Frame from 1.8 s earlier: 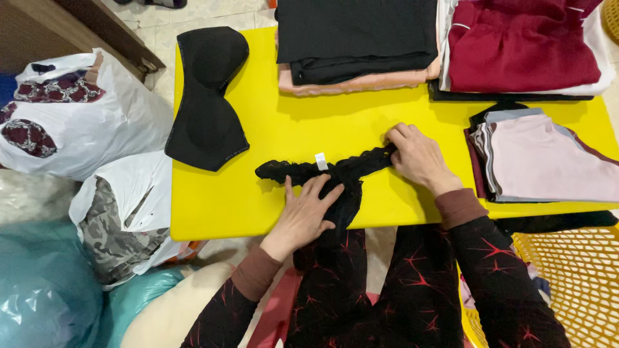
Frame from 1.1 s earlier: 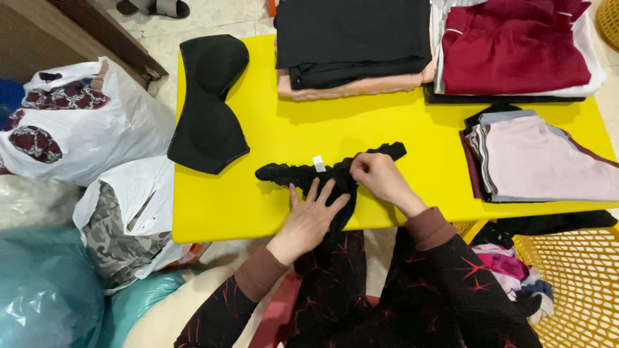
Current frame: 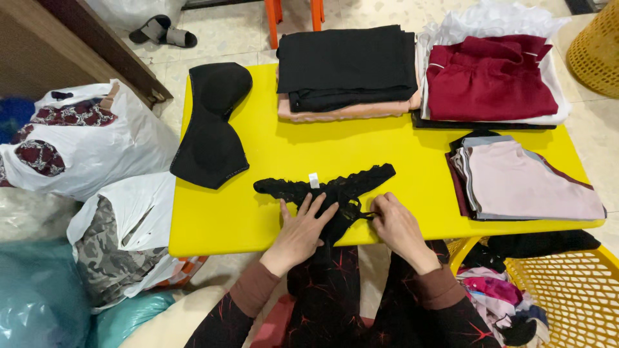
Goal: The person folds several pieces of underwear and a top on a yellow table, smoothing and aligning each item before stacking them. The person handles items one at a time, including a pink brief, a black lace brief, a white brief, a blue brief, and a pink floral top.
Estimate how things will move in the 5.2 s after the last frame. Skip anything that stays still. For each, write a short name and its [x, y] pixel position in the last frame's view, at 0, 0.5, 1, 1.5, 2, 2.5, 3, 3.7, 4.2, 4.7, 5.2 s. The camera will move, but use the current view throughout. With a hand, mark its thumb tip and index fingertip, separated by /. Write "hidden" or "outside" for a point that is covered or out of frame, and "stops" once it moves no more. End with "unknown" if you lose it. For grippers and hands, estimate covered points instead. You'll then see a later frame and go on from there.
left hand: [317, 242]/[335, 204] [330, 248]/[334, 207] [345, 228]/[343, 205] [284, 189]/[283, 176] [272, 174]/[269, 171] [290, 166]/[281, 144] [319, 189]/[315, 186] [284, 203]/[280, 193] [295, 161]/[286, 154] [286, 148]/[282, 149] [281, 151]/[277, 144]
right hand: [378, 220]/[376, 211] [391, 211]/[392, 215] [398, 194]/[400, 192] [360, 207]/[352, 190] [332, 221]/[338, 183] [337, 225]/[345, 185] [338, 221]/[349, 182] [339, 219]/[350, 181] [326, 214]/[334, 181] [326, 220]/[332, 185] [325, 221]/[331, 185]

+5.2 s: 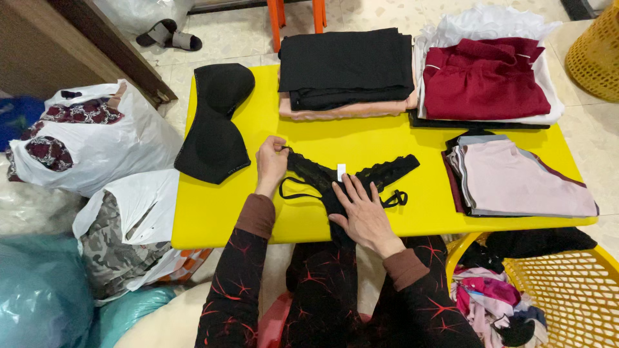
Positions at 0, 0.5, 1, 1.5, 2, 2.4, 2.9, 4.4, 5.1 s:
black lace thong: [339, 190] [337, 192] [351, 192] [336, 197] [337, 199] [336, 195] [344, 191] [345, 196] [346, 202]
left hand: [286, 148]/[282, 141] [348, 208]/[330, 177] [362, 237]/[359, 201] [297, 195]/[296, 175] [279, 161]/[269, 156] [293, 159]/[285, 158] [353, 227]/[350, 210] [308, 192]/[308, 184] [339, 182]/[339, 176]
right hand: [329, 218]/[335, 182] [342, 216]/[343, 183] [394, 201]/[403, 190] [354, 210]/[354, 194] [344, 231]/[352, 205] [341, 235]/[350, 206] [401, 183]/[407, 174] [327, 237]/[331, 205] [365, 251]/[362, 244]

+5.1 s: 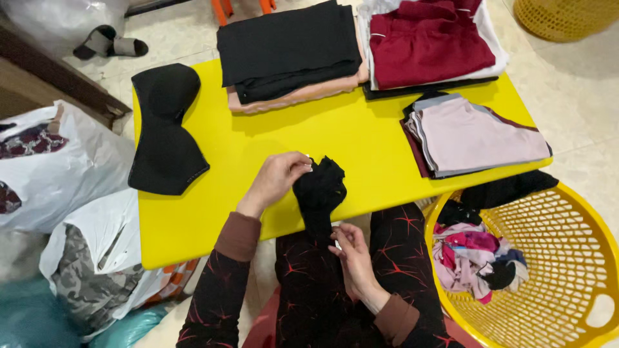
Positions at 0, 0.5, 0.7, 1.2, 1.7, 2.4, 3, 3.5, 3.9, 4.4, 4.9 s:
black lace thong: [320, 189] [324, 197] [329, 195] [328, 200] [349, 210] [454, 145] [450, 138] stops
pink floral top: [468, 243] [468, 243] [468, 243] [468, 243] [468, 243] [468, 243] [468, 243] [468, 243] [474, 257] [469, 258] [469, 249]
left hand: [306, 171]/[306, 164] [305, 164]/[301, 150] [310, 166]/[312, 152] [326, 187]/[326, 159] [341, 195]/[331, 188] [457, 134]/[445, 122] [496, 247]/[494, 232] [470, 296]/[474, 281] [480, 296]/[483, 281] [492, 289]/[495, 280] [494, 285]/[497, 277]
right hand: [342, 236]/[340, 229] [337, 236]/[334, 229] [337, 236]/[338, 228] [347, 233]/[351, 230] [380, 242]/[390, 226] [513, 142]/[515, 125] [459, 241]/[464, 231] [482, 270]/[494, 263] [464, 269]/[467, 271] [478, 276]/[483, 274] [510, 271]/[521, 275]

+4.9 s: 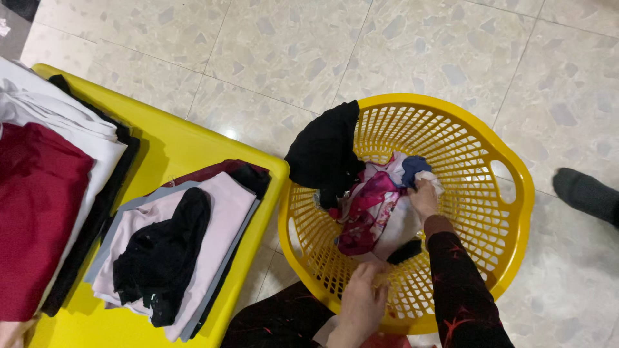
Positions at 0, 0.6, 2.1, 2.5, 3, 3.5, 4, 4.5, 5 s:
pale pinkish-white brief: [427, 183] outside outside outside outside outside outside outside outside
left hand: [385, 287]/[380, 271] outside/[318, 340] outside outside outside outside outside outside outside
right hand: [403, 182]/[415, 172] outside/[342, 333] outside outside outside outside outside outside outside

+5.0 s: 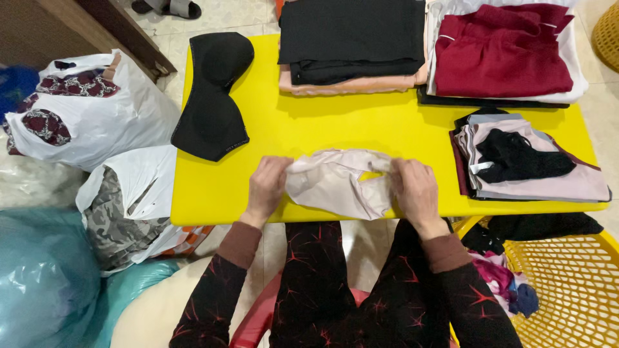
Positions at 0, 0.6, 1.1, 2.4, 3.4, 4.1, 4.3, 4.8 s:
pale pinkish-white brief: [339, 183] [338, 181] [346, 171] [344, 161] [415, 136] [377, 156] [347, 168] [345, 170]
left hand: [285, 170]/[288, 162] [280, 191]/[282, 185] [264, 153]/[265, 140] [270, 150]/[281, 131] [318, 93]/[311, 87] [304, 106]/[313, 102] [295, 138]/[305, 125] [325, 179]/[322, 153]
right hand: [394, 176]/[395, 163] [399, 197]/[397, 184] [419, 170]/[424, 163] [435, 169]/[445, 160] [563, 167]/[545, 160] [385, 244]/[377, 235] [361, 238]/[350, 224] [396, 173]/[395, 167]

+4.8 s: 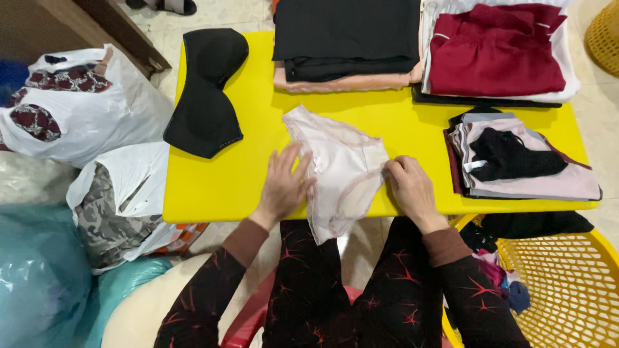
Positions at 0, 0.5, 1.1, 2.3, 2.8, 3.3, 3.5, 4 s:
black lace thong: [513, 156] [513, 156] [513, 156] [513, 156] [513, 156] [513, 156] [513, 156] [532, 161]
pale pinkish-white brief: [337, 172] [335, 178] [328, 197] [329, 178] [333, 175] [342, 180] [350, 185] [369, 185]
left hand: [317, 182]/[312, 156] [319, 261]/[320, 249] [302, 259]/[305, 252] [330, 190]/[314, 152] [300, 148]/[289, 126] [311, 155]/[297, 146] [315, 161]/[304, 141] [519, 148]/[520, 139]
right hand: [388, 174]/[387, 168] [379, 199]/[379, 181] [371, 225]/[362, 201] [351, 208]/[353, 170] [412, 184]/[420, 169] [396, 186]/[409, 183] [406, 192]/[418, 184] [603, 158]/[615, 157]

